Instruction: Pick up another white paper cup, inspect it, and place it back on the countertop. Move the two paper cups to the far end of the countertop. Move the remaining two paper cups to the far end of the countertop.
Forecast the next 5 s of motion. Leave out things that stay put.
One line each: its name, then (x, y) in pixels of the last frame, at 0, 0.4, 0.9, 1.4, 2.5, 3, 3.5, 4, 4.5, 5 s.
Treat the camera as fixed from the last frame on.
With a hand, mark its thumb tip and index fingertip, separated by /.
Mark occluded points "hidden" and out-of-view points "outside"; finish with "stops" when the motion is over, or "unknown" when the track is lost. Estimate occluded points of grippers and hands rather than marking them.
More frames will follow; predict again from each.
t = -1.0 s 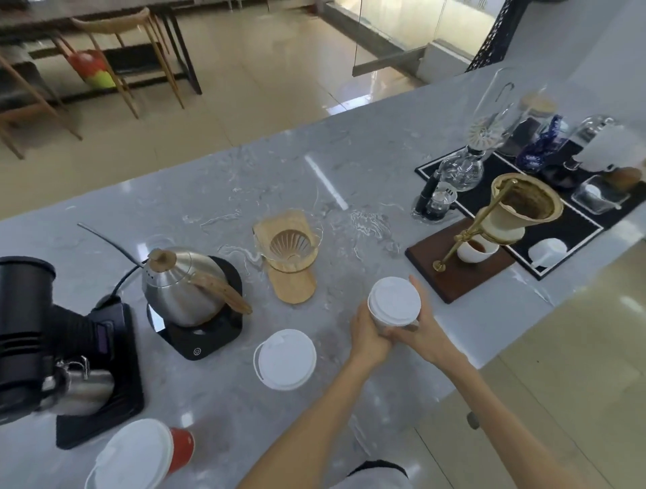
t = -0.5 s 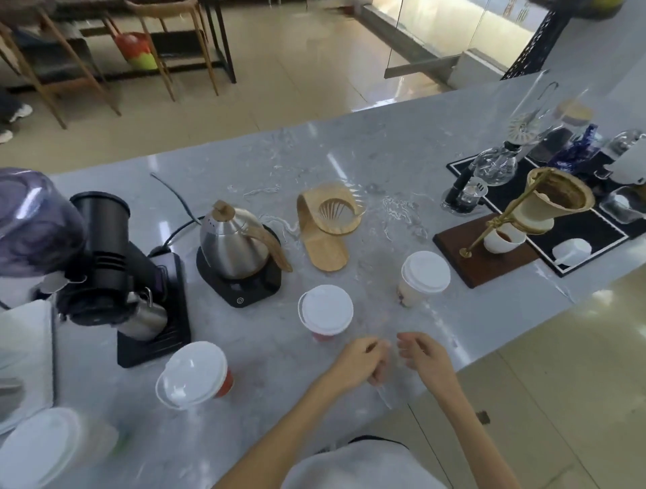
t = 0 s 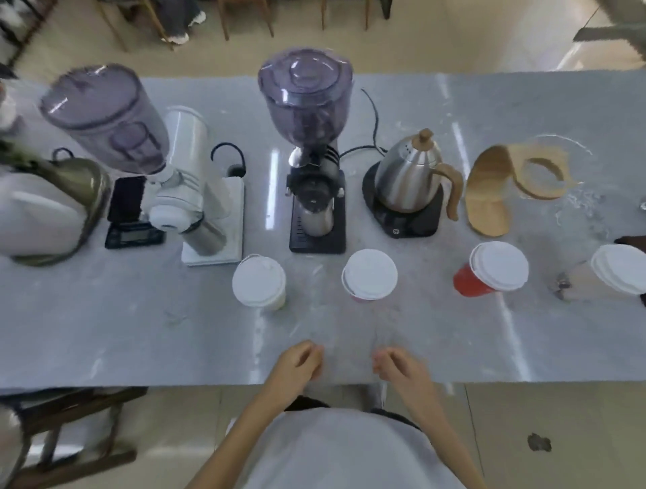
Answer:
red paper cup with white lid: (369, 275) (369, 275) (367, 276) (517, 201) (479, 84) (463, 91) stops
white paper cup with lid: (260, 283) (260, 283) (260, 282) (401, 234) (426, 70) (401, 87) stops
left hand: (317, 349)/(314, 369) (260, 335)/(231, 301) (278, 308)/(247, 258) (430, 273)/(387, 192) (439, 83)/(416, 61) (412, 101)/(387, 80) (400, 61)/(375, 51) outside (559, 282)/(555, 305) (527, 327)/(488, 290)
right hand: (381, 358)/(373, 365) (348, 335)/(374, 309) (347, 291)/(384, 252) (510, 220)/(548, 152) (470, 90)/(495, 63) (454, 101)/(477, 72) (504, 62)/(499, 68) outside outside outside

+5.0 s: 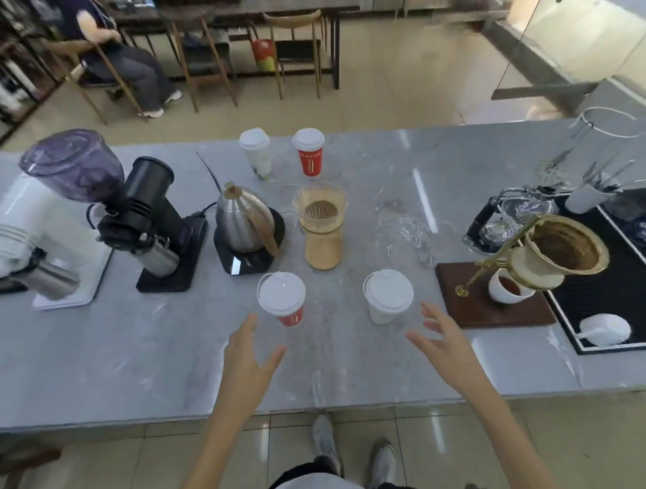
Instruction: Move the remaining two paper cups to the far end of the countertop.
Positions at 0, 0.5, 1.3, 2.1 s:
white paper cup with lid: (388, 295) (385, 295) (421, 73) (413, 137)
red paper cup with white lid: (283, 298) (287, 294) (265, 102) (357, 135)
left hand: (282, 348)/(257, 316) (309, 314)/(281, 268) (281, 101)/(252, 32) (365, 132)/(354, 110)
right hand: (407, 334)/(419, 304) (371, 317)/(402, 273) (410, 82)/(449, 18) (405, 141)/(428, 120)

